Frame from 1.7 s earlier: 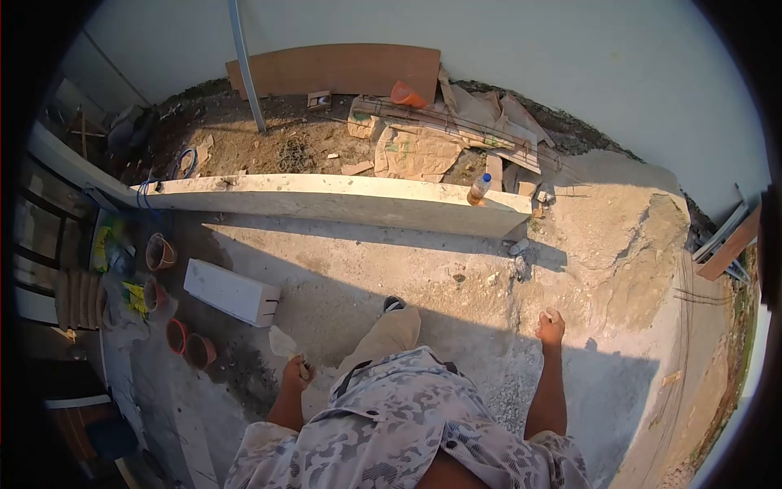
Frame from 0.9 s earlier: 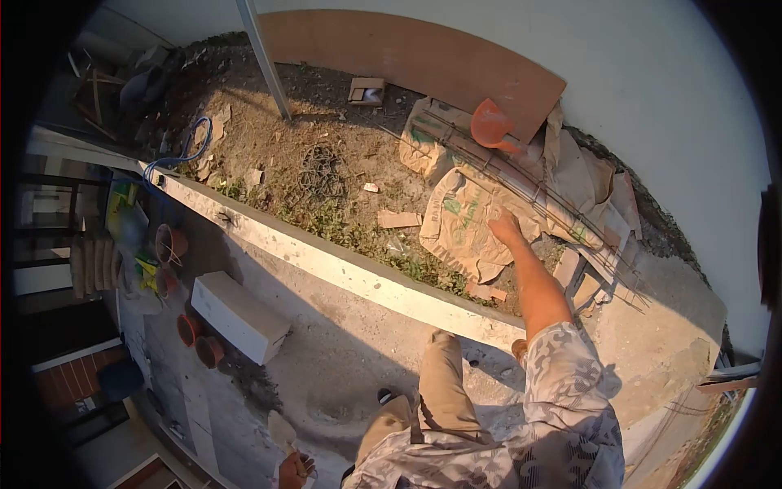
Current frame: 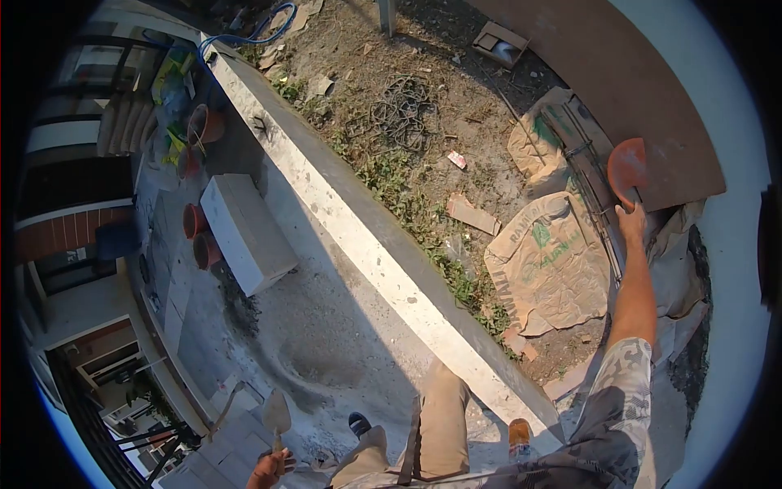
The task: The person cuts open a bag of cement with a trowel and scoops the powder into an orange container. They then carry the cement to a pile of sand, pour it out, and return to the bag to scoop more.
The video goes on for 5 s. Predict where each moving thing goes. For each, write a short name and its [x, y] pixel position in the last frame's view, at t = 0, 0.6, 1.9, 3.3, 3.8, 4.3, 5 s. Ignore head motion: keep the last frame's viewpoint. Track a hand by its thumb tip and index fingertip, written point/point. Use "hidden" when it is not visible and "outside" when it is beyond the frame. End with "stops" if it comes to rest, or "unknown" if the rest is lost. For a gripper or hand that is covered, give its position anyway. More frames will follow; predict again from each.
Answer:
orange plastic scoop (cut bucket piece): [627, 170] [489, 316] [235, 457] [128, 317] [110, 259] [97, 201] [91, 171]
metal trowel with wooden handle: [276, 421] [272, 439] hidden [142, 368] [113, 305] [104, 268] [80, 180]
left hand: [283, 451]/[288, 453] [280, 461]/[279, 445] [239, 483]/[239, 479] [146, 376]/[147, 373] [117, 312]/[118, 310] [107, 273]/[108, 273] [82, 185]/[83, 184]
right hand: [619, 207]/[636, 200] [550, 341]/[585, 299] [220, 457]/[220, 448] [121, 331]/[121, 325] [102, 276]/[104, 270] [90, 214]/[91, 208] [88, 175]/[89, 172]

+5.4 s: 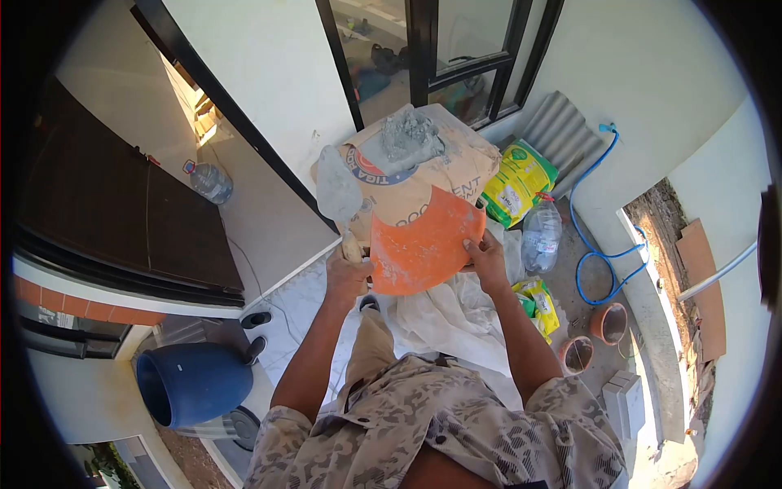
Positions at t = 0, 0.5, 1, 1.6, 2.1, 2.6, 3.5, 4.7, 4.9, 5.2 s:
orange plastic scoop (cut bucket piece): [424, 244] [413, 164] [417, 155] [414, 151] [414, 152] [417, 155] [424, 218] outside outside outside
metal trowel with wooden handle: [340, 198] [356, 114] [367, 115] [376, 107] [382, 110] [377, 110] [391, 146] [638, 465] [639, 484] outside
left hand: [374, 264]/[366, 249] [369, 163]/[368, 151] [376, 159]/[372, 152] [380, 152]/[373, 141] [383, 151]/[378, 146] [384, 154]/[377, 147] [381, 213]/[381, 195] [607, 479]/[614, 473] outside outside
right hand: [467, 240]/[466, 231] [451, 174]/[458, 172] [451, 152]/[458, 156] [442, 143]/[450, 146] [444, 134]/[448, 135] [448, 149]/[451, 145] [465, 225]/[467, 220] outside outside outside

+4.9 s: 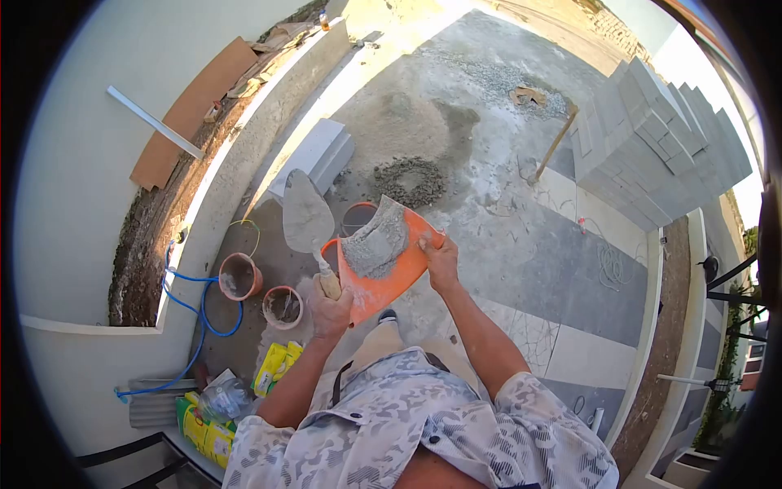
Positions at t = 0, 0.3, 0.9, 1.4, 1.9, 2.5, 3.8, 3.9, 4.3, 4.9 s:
orange plastic scoop (cut bucket piece): [384, 259] [420, 168] [428, 95] [416, 78] [416, 71] [407, 88] [352, 441] [351, 462] outside outside
metal trowel with wooden handle: [310, 226] [361, 128] [382, 71] [372, 69] [381, 78] [367, 104] outside outside outside outside
left hand: [349, 291]/[337, 281] [388, 182]/[377, 177] [407, 91]/[399, 91] [397, 75]/[393, 79] [398, 80]/[397, 81] [405, 100]/[397, 104] [389, 457]/[389, 462] [385, 478]/[385, 481] outside outside
right hand: [421, 242]/[421, 236] [449, 159]/[450, 153] [443, 87]/[443, 85] [421, 66]/[420, 66] [418, 53]/[418, 54] [410, 72]/[406, 76] [316, 430]/[319, 425] [320, 450]/[322, 445] outside outside

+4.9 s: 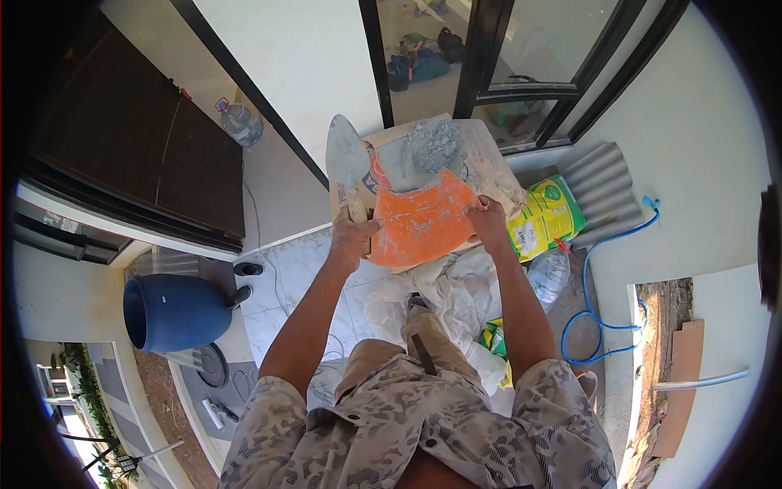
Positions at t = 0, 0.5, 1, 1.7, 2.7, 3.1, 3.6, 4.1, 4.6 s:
orange plastic scoop (cut bucket piece): [422, 222] [419, 195] [418, 185] [418, 174] [414, 161] [414, 161] [419, 163] stops
metal trowel with wooden handle: [348, 164] [345, 140] [339, 134] [356, 122] [420, 124] [432, 118] [437, 127] [429, 130] [432, 148]
left hand: [381, 224]/[374, 208] [375, 185]/[368, 179] [369, 178]/[363, 170] [382, 167]/[372, 160] [413, 191]/[401, 172] [376, 189]/[362, 184] [393, 179]/[384, 177] stops
right hand: [468, 210]/[465, 207] [463, 180]/[464, 177] [460, 175]/[460, 177] [456, 157]/[461, 156] [412, 163]/[419, 166] [455, 137]/[458, 130] [469, 145]/[470, 139] [449, 148]/[451, 147] [458, 170]/[457, 160]

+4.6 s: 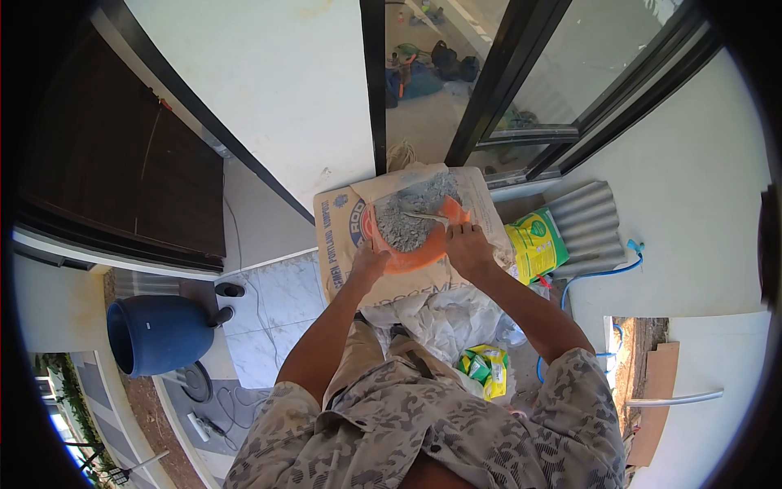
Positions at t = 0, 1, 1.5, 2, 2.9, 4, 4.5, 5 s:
orange plastic scoop (cut bucket piece): [415, 232] [416, 234] [417, 234] [418, 233] [421, 238] [478, 407] outside outside
metal trowel with wooden handle: [430, 218] [442, 218] [445, 222] [465, 192] [491, 192] [528, 428] outside outside
left hand: [385, 251]/[377, 240] [378, 249]/[374, 236] [380, 247]/[376, 238] [382, 246]/[379, 238] [378, 247]/[377, 235] [449, 391]/[461, 381] outside outside
right hand: [455, 244]/[454, 233] [467, 257]/[474, 249] [460, 264]/[469, 257] [464, 227]/[477, 223] [468, 230]/[473, 229] [498, 432]/[497, 432] outside outside

